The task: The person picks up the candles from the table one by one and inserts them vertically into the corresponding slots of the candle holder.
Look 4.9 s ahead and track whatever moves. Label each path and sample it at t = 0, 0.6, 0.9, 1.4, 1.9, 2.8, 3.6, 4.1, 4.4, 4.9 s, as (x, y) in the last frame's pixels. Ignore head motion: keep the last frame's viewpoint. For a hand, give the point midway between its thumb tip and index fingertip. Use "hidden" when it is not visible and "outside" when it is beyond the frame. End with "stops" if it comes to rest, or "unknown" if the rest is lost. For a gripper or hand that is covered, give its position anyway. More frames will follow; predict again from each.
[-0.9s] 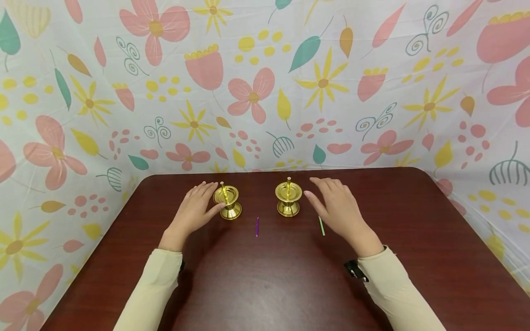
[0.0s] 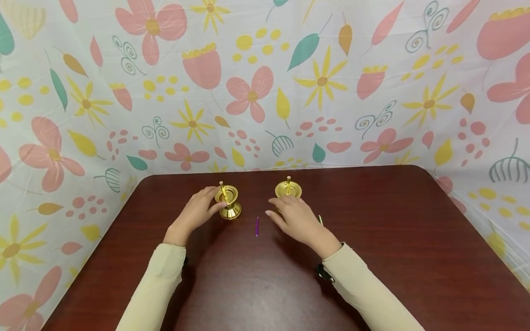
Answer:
thin purple candle: (258, 226) (258, 226) (258, 226) (256, 233) (251, 221) (241, 199) (227, 176) (221, 175) stops
right hand: (276, 207) (264, 215) (263, 220) (264, 222) (263, 218) (252, 201) (236, 177) (230, 175) stops

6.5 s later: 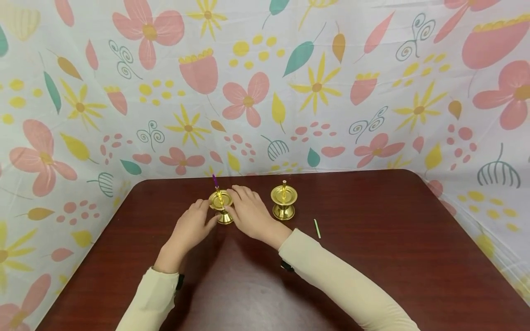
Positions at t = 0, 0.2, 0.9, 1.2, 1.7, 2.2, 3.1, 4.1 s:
left hand: (224, 211) (229, 211) (251, 200) (258, 196) (272, 193) (284, 192) unknown
right hand: (235, 199) (238, 201) (262, 199) (273, 195) (293, 189) (309, 192) (325, 224) (328, 222)

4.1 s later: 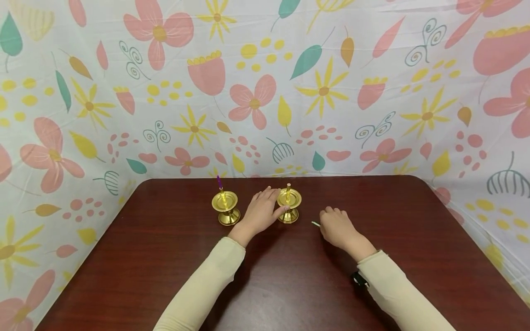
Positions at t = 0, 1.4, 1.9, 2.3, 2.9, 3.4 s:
thin light green candle: (317, 224) (299, 185) (291, 174) stops
right hand: (333, 226) (308, 185) (299, 174) (297, 175) stops

